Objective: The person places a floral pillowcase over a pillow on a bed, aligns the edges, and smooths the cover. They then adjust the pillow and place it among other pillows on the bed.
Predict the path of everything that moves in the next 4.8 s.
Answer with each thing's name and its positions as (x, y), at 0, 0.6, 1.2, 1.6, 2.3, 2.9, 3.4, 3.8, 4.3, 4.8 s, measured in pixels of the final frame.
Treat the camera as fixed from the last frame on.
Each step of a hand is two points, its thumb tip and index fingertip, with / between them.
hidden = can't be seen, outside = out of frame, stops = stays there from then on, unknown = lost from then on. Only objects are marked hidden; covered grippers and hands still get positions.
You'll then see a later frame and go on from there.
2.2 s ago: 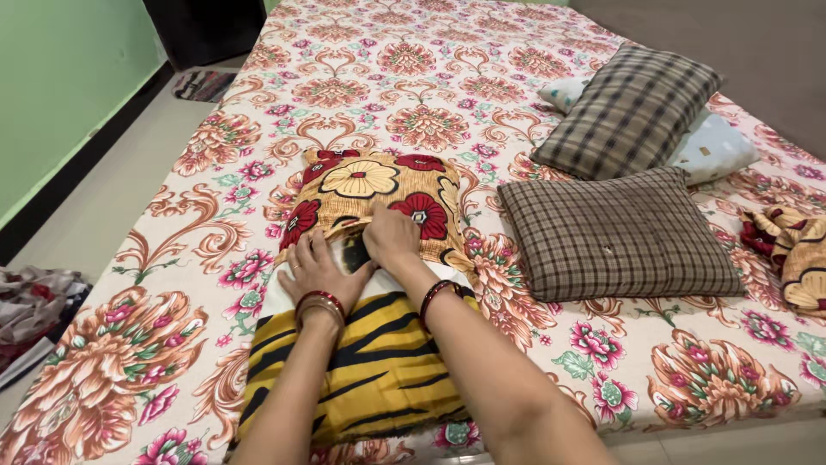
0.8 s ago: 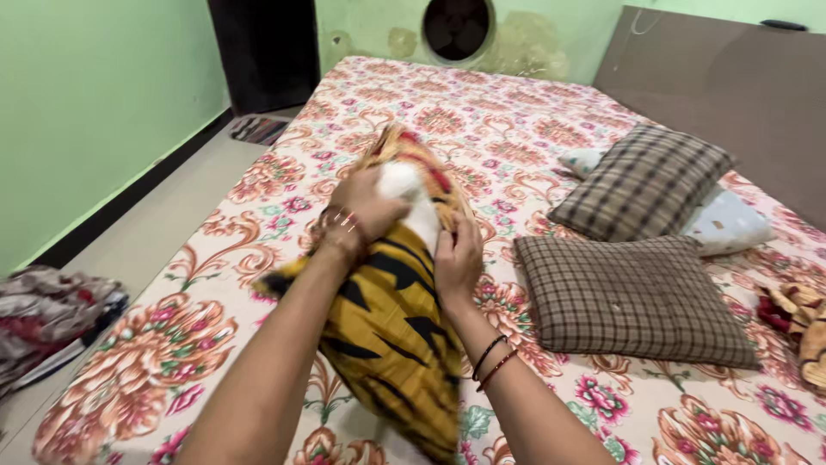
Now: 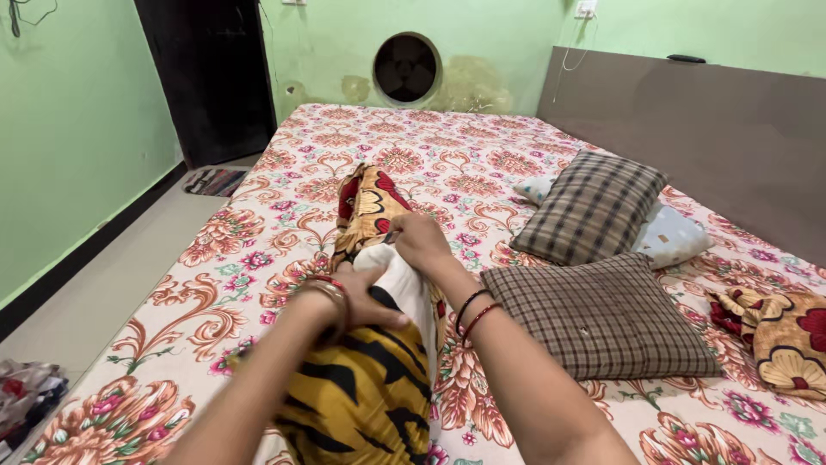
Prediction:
tan pillowcase with red and cream flowers: (372, 209) (395, 237) (400, 221) (445, 229) (522, 267) (528, 283) (531, 295) (531, 298) (534, 294) (506, 285)
yellow tiger-striped pillow: (361, 362) (361, 392) (406, 379) (467, 392) (534, 429) (539, 449) (551, 462) outside (535, 456) (506, 438)
left hand: (401, 326)/(372, 266) (367, 298)/(356, 302) (392, 302)/(390, 286) (451, 304)/(442, 276) (520, 336)/(494, 289) (498, 329)/(494, 320) (561, 385)/(550, 373) (582, 429)/(553, 331) (456, 333)/(459, 330) (403, 349)/(411, 344)
right hand: (401, 235)/(389, 232) (347, 282)/(368, 301) (396, 292)/(419, 254) (490, 329)/(476, 262) (555, 328)/(575, 300) (539, 366)/(540, 349) (590, 346)/(587, 332) (596, 406)/(600, 396) (551, 371)/(542, 349) (553, 351)/(600, 308)

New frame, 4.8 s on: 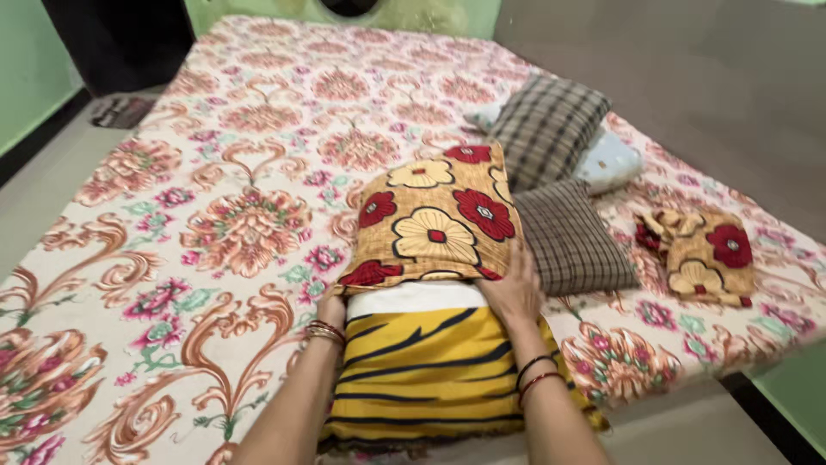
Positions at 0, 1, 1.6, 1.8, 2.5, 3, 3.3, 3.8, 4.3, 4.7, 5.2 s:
tan pillowcase with red and cream flowers: (435, 217) (290, 234) (283, 233) (273, 242) (280, 243) (297, 248) (304, 244) (307, 246) (309, 243) (312, 244) (319, 241)
yellow tiger-striped pillow: (432, 359) (298, 377) (300, 381) (305, 383) (319, 379) (314, 392) (315, 398) (328, 388) (333, 385) (335, 381) (326, 384)
left hand: (338, 286)/(347, 281) (198, 289)/(206, 277) (208, 329)/(217, 334) (233, 344)/(226, 357) (334, 337)/(302, 262) (344, 328)/(323, 251) (332, 316)/(329, 261) (315, 315)/(328, 275) (340, 313)/(334, 271) (384, 314)/(362, 247) (367, 302)/(366, 251)
right hand: (473, 276)/(518, 234) (357, 271)/(360, 239) (251, 318)/(268, 239) (287, 292)/(271, 235) (358, 276)/(344, 263) (335, 300)/(350, 291) (352, 337)/(376, 343) (391, 302)/(382, 270) (390, 303)/(383, 286) (400, 284)/(389, 267) (391, 319)/(401, 303)

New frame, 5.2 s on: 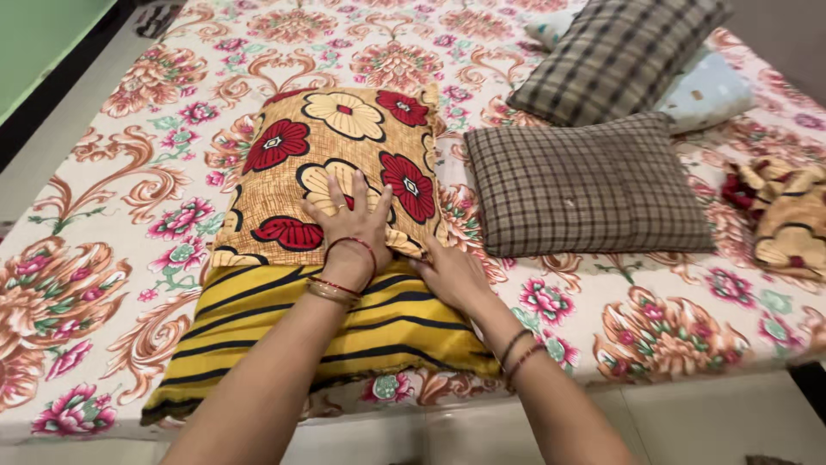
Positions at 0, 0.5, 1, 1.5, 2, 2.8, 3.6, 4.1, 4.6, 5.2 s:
tan pillowcase with red and cream flowers: (336, 174) (333, 176) (325, 175) (327, 165) (311, 167) (331, 162) (340, 170) (345, 159) (335, 153) (333, 164)
yellow tiger-striped pillow: (342, 325) (321, 333) (298, 317) (316, 307) (351, 288) (352, 283) (359, 283) (356, 270) (318, 258) (309, 268)
left hand: (388, 244)/(387, 188) (243, 229)/(252, 212) (224, 234)/(232, 224) (241, 233)/(240, 238) (247, 243)/(251, 255) (240, 253)/(237, 263) (405, 349)/(435, 263) (437, 284)/(462, 271) (368, 235)/(387, 218) (385, 264)/(402, 234)
right hand: (413, 263)/(426, 247) (315, 271)/(323, 234) (244, 351)/(195, 295) (266, 323)/(220, 285) (276, 306)/(255, 288) (262, 353)/(245, 319) (404, 201)/(411, 186) (456, 211)/(442, 201) (430, 202)/(426, 213) (439, 250)/(444, 252)

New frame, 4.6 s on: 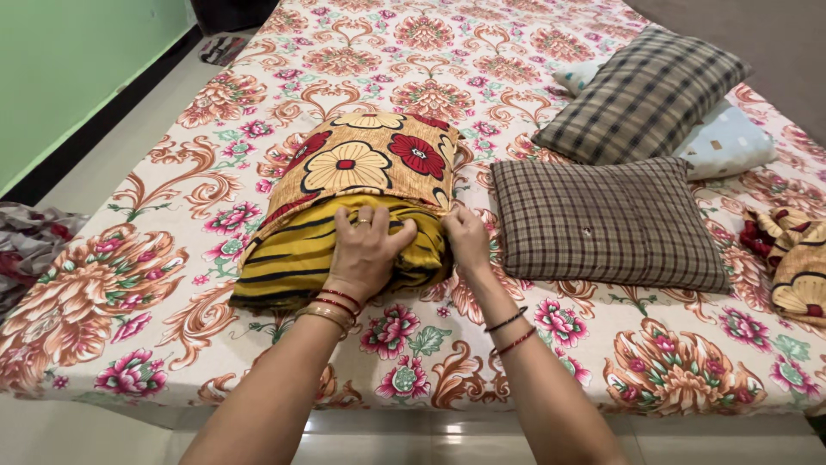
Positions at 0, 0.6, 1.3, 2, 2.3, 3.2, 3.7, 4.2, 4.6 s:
tan pillowcase with red and cream flowers: (368, 165) (366, 174) (348, 183) (332, 188) (323, 188) (349, 193) (365, 143) (362, 139) (357, 161)
yellow tiger-striped pillow: (346, 252) (336, 261) (333, 281) (332, 291) (321, 295) (347, 292) (388, 250) (342, 230) (361, 267)
left hand: (391, 236)/(409, 223) (403, 264)/(421, 239) (271, 226)/(279, 216) (285, 264)/(276, 254) (282, 262)/(277, 256) (220, 272)/(255, 260) (320, 183)/(327, 176) (463, 237)/(462, 226) (379, 238)/(374, 196)
right hand: (447, 216)/(443, 226) (452, 258)/(456, 261) (302, 281)/(294, 262) (327, 302)/(335, 280) (316, 286)/(335, 242) (447, 288)/(450, 277) (436, 280)/(443, 242) (421, 282)/(414, 263) (451, 283)/(466, 228)

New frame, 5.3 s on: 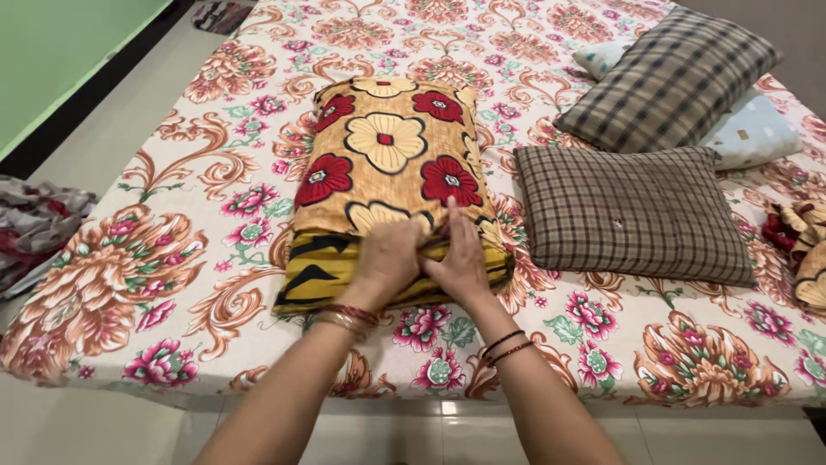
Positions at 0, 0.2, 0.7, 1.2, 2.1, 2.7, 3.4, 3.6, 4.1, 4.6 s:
tan pillowcase with red and cream flowers: (391, 158) (385, 161) (383, 161) (375, 159) (372, 168) (373, 163) (384, 166) (389, 168) (396, 176) (389, 173)
yellow tiger-striped pillow: (368, 269) (363, 276) (378, 270) (391, 278) (397, 285) (404, 267) (403, 263) (404, 254) (412, 258) (433, 252)
left hand: (413, 240)/(416, 239) (419, 265)/(425, 259) (296, 204)/(303, 201) (319, 251)/(332, 247) (278, 257)/(284, 251) (292, 269)/(305, 273) (338, 271)/(331, 255) (446, 275)/(472, 257) (463, 251)/(483, 219) (461, 235)/(474, 214)
right hand: (424, 256)/(449, 201) (425, 243)/(433, 212) (387, 267)/(404, 220) (399, 252)/(414, 191) (337, 291)/(291, 279) (351, 289)/(334, 264) (437, 263)/(437, 242) (516, 249)/(517, 221) (505, 271)/(502, 240) (490, 262)/(492, 249)

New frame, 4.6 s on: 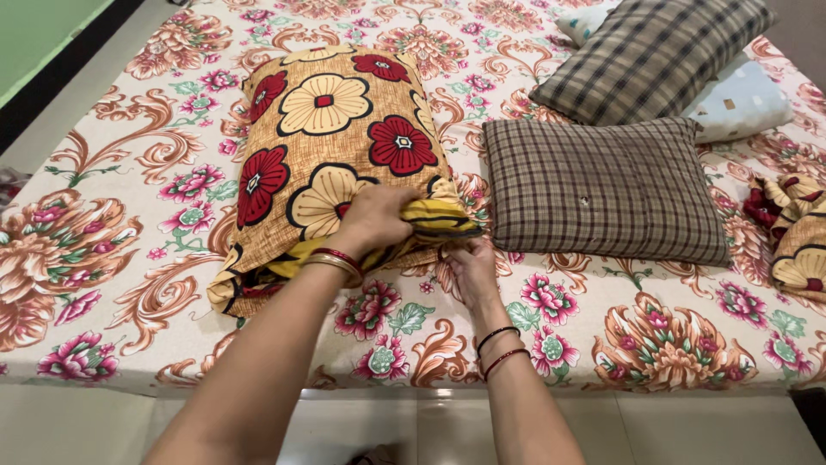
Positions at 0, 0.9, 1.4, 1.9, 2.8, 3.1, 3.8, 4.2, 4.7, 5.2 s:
tan pillowcase with red and cream flowers: (336, 152) (338, 155) (341, 158) (332, 159) (314, 160) (311, 151) (322, 158) (321, 161) (330, 149) (321, 143)
yellow tiger-striped pillow: (374, 239) (362, 247) (360, 256) (327, 244) (350, 250) (335, 243) (341, 247) (343, 250) (368, 228) (351, 224)
left hand: (405, 220)/(420, 196) (426, 238)/(425, 208) (446, 262)/(457, 243) (413, 247)/(418, 238) (265, 281)/(209, 239) (325, 298)/(325, 285) (292, 308)/(295, 299) (294, 299)/(295, 290) (282, 307)/(279, 306) (247, 266)/(231, 248)
right hand: (448, 248)/(450, 234) (480, 233)/(458, 223) (502, 229)/(461, 225) (481, 258)/(446, 239) (333, 286)/(318, 266) (337, 255)/(326, 230) (344, 244)/(331, 235) (351, 254)/(318, 237) (367, 206)/(371, 187) (343, 256)/(341, 246)

